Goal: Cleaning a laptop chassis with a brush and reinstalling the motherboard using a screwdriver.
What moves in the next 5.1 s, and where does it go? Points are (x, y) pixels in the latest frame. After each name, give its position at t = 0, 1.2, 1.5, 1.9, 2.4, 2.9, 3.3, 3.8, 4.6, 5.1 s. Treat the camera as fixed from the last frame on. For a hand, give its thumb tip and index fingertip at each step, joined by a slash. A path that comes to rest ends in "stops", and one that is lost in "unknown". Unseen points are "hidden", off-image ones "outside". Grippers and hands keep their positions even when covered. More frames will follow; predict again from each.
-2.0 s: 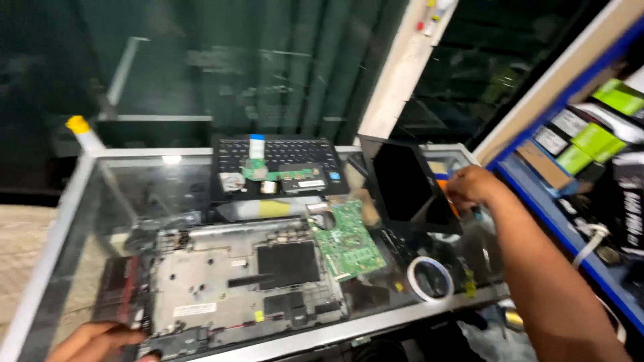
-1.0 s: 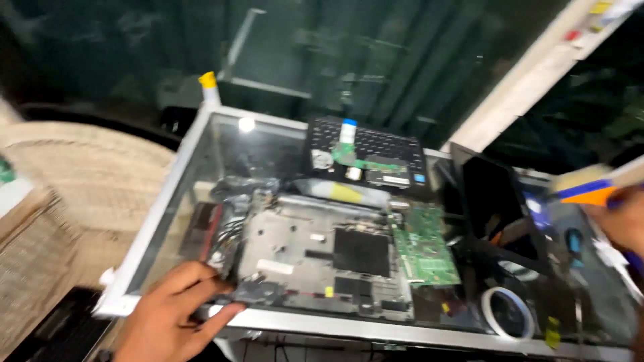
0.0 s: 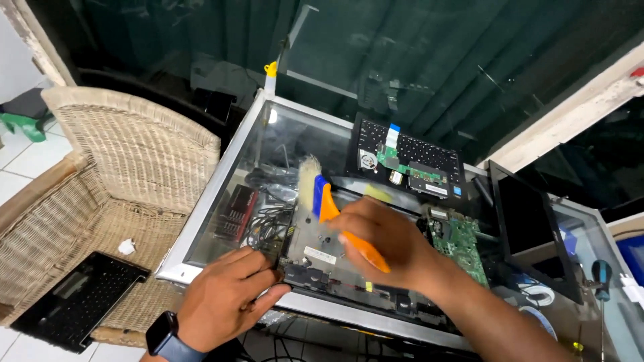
orange-handled brush with blue band: (331, 214) (317, 228) (316, 227) (316, 225) (314, 236) (321, 235) (337, 209) (366, 206) (381, 198) (341, 239)
left hand: (287, 288)/(261, 293) (288, 288)/(269, 285) (288, 288)/(264, 287) (289, 289)/(269, 286) (288, 289)/(270, 286) (289, 290)/(266, 287) (289, 289)/(275, 283) (283, 189)/(287, 184) (303, 177)/(303, 181) (301, 176)/(301, 179)
right hand: (344, 250)/(331, 238) (337, 238)/(314, 244) (334, 248)/(314, 257) (336, 243)/(313, 256) (339, 236)/(316, 246) (340, 246)/(319, 251) (348, 226)/(331, 222) (371, 229)/(360, 218) (385, 214)/(381, 201) (344, 245)/(337, 233)

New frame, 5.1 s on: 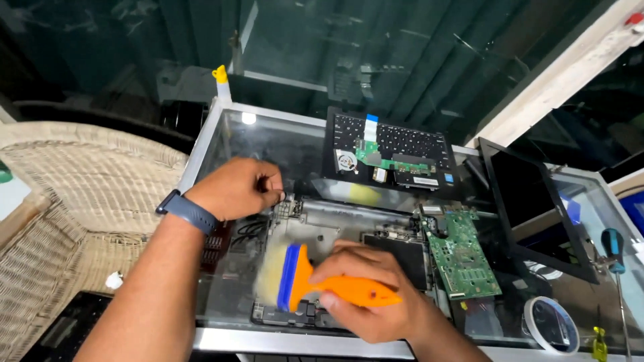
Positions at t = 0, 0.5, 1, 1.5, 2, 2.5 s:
orange-handled brush with blue band: (317, 283) (314, 256) (322, 254) (329, 253) (362, 288) (403, 331)
left hand: (273, 195)/(274, 199) (265, 193)/(267, 199) (269, 202)/(270, 202) (249, 199)/(261, 198) unknown
right hand: (321, 290)/(312, 275) (322, 267)/(309, 257) (329, 275)/(316, 256) (330, 275)/(323, 258) unknown

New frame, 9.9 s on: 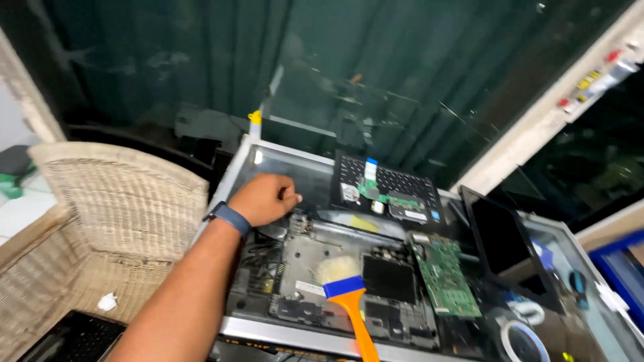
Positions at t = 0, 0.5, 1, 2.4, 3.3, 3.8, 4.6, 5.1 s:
orange-handled brush with blue band: hidden hidden (359, 303) (350, 248) (362, 246) (345, 251) stops

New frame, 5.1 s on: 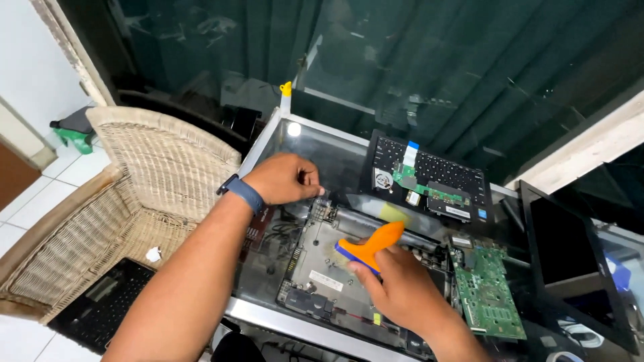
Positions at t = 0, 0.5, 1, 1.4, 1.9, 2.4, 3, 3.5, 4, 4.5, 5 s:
orange-handled brush with blue band: (366, 250) (371, 253) (371, 257) (368, 261) stops
right hand: (355, 267)/(377, 273) (354, 268)/(354, 254) (353, 267)/(347, 251) (352, 275)/(346, 256) (351, 280)/(345, 258) stops

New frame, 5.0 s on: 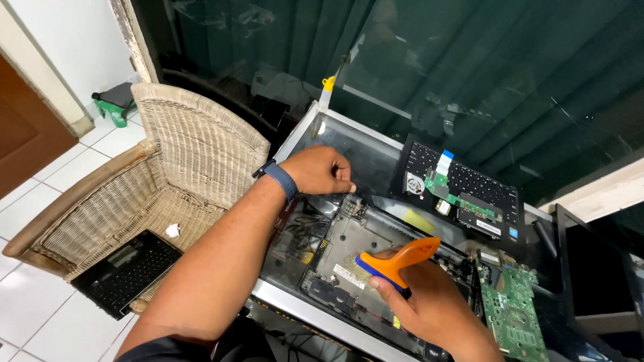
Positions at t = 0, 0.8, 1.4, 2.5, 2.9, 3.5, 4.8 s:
orange-handled brush with blue band: (393, 264) (395, 264) (394, 265) (399, 265) (401, 265) (414, 248) (408, 259)
left hand: (353, 189)/(342, 190) (352, 189)/(341, 190) (352, 190)/(340, 190) (359, 193)/(351, 190) (354, 193)/(344, 190) (356, 197)/(348, 197) (348, 197)/(353, 196)

